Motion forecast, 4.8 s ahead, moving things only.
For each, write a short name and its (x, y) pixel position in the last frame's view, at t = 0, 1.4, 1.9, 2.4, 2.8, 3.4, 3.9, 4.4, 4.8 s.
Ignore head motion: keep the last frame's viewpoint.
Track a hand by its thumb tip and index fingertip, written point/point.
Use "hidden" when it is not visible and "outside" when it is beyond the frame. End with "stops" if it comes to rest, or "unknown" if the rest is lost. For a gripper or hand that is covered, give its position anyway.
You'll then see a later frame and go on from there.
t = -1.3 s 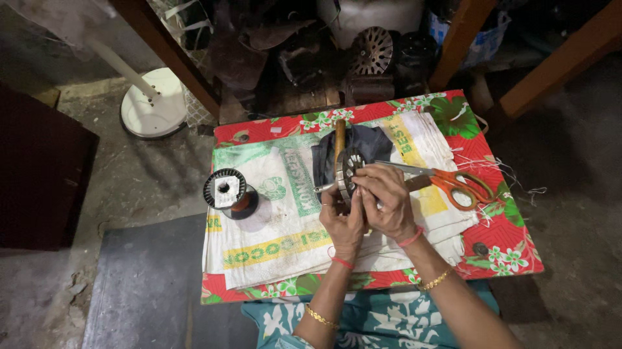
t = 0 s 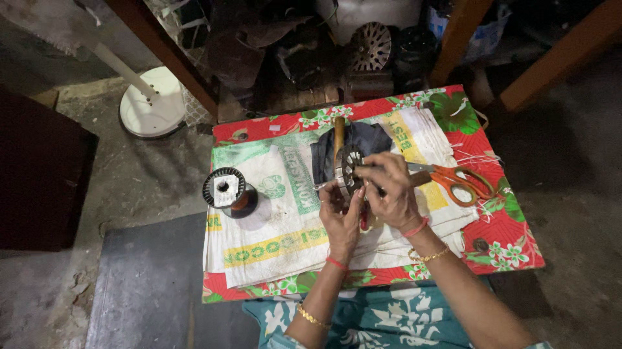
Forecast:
left hand: (359, 191)/(344, 182) (379, 212)/(379, 200) (386, 209)/(384, 177) (371, 199)/(371, 200) (321, 173)/(323, 176) (324, 172)/(324, 174) (329, 169)/(330, 171) (323, 173)/(320, 168) (396, 197)/(395, 179)
right hand: (368, 181)/(362, 167) (365, 175)/(364, 168) (401, 188)/(395, 179) (381, 199)/(363, 183) (360, 182)/(360, 179) (361, 180)/(360, 177) (370, 164)/(373, 168) (438, 157)/(439, 158) (428, 180)/(430, 180)

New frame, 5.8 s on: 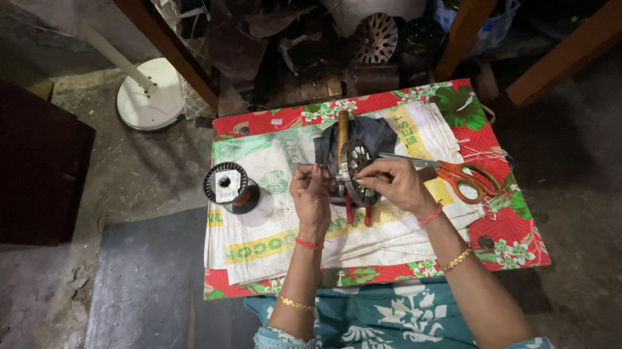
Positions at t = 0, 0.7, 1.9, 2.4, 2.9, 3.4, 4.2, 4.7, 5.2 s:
left hand: (317, 168)/(317, 173) (339, 170)/(339, 169) (345, 192)/(348, 196) (318, 168)/(319, 171) (336, 170)/(338, 172) (373, 186)/(373, 165) (355, 188)/(360, 189) (332, 170)/(336, 170) (327, 171)/(330, 172)
right hand: (361, 184)/(360, 179) (402, 159)/(407, 167) (368, 188)/(364, 181) (366, 183)/(366, 180) (397, 162)/(401, 169) (462, 164)/(464, 166) (369, 185)/(363, 181) (362, 183)/(361, 178) (370, 176)/(369, 177)

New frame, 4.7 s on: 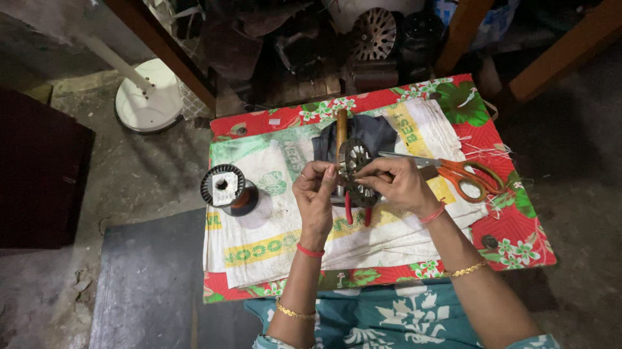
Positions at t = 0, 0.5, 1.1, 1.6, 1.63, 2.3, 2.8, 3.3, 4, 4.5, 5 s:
left hand: (332, 168)/(335, 169) (327, 169)/(330, 170) (332, 170)/(328, 163) (407, 197)/(410, 180) (402, 197)/(406, 183) (335, 183)/(339, 182) (330, 168)/(332, 168) (334, 176)/(334, 180) (338, 166)/(339, 171) stops
right hand: (362, 181)/(362, 176) (370, 174)/(370, 176) (424, 157)/(426, 164) (430, 181)/(434, 183) (425, 178)/(427, 180) (366, 184)/(367, 181) (366, 179)/(368, 175) (378, 164)/(377, 144) (365, 159)/(366, 157) stops

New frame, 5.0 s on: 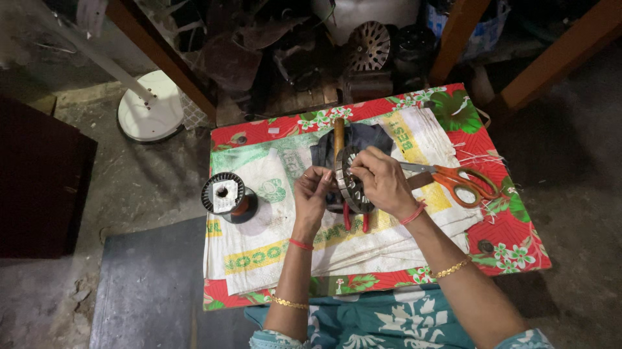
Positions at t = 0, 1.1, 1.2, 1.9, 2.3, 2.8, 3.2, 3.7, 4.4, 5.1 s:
black spool of copper wire: (229, 198) (229, 198) (229, 198) (229, 198) (229, 198) (229, 198) (229, 198) (247, 200) (295, 200) (302, 216)
slotted metal fan stator with shaft: (354, 178) (351, 176) (351, 175) (349, 177) (349, 181) (348, 180) (339, 184) stops
left hand: (330, 173)/(332, 177) (335, 191)/(333, 185) (335, 193)/(332, 184) (335, 192)/(331, 183) (332, 192)/(329, 184) (334, 198)/(331, 190) (279, 180)/(242, 166) (255, 200)/(234, 169) (338, 197)/(317, 144) (314, 230)/(300, 174)
right hand: (355, 168)/(360, 168) (399, 163)/(400, 168) (397, 164)/(399, 168) (392, 165)/(395, 166) (387, 164)/(391, 167) (390, 167)/(394, 171) (392, 166)/(397, 169) (377, 172)/(396, 151) (293, 213)/(300, 195) (341, 198)/(338, 172)

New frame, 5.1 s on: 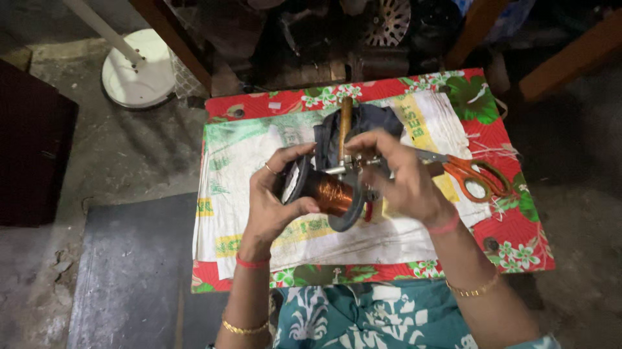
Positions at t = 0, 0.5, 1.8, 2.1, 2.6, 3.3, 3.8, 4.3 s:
black spool of copper wire: (324, 192) (342, 196) (249, 188) (229, 171) (221, 173) stops
left hand: (321, 208)/(309, 149) (358, 226)/(318, 166) (220, 178)/(230, 157) (214, 161)/(197, 154) (285, 148)/(237, 124) (376, 189)/(379, 194) (386, 168)/(390, 171) (387, 179)/(387, 181)
right hand: (353, 177)/(351, 148) (354, 216)/(352, 190) (520, 130)/(524, 136) (566, 112)/(574, 120) (422, 159)/(419, 161) (412, 157)/(411, 157) (423, 172)/(421, 168) (399, 198)/(394, 187)

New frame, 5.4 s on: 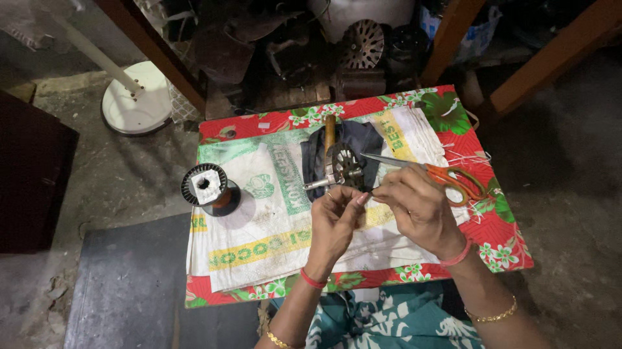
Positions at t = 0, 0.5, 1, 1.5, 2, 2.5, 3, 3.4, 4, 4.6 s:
left hand: (363, 196)/(363, 203) (362, 198)/(363, 206) (362, 202)/(363, 205) (357, 198)/(357, 204) (358, 200)/(357, 207) (345, 193)/(342, 194) (329, 200)/(329, 205) (342, 204)/(342, 198) (331, 207)/(335, 202) (350, 204)/(357, 182)
right hand: (382, 198)/(379, 192) (376, 199)/(372, 192) (382, 189)/(389, 188) (408, 168)/(410, 164) (378, 201)/(375, 183) (381, 192)/(386, 188) (383, 200)/(387, 196) (370, 224)/(380, 217) (379, 202)/(385, 199) (385, 210)/(379, 204)

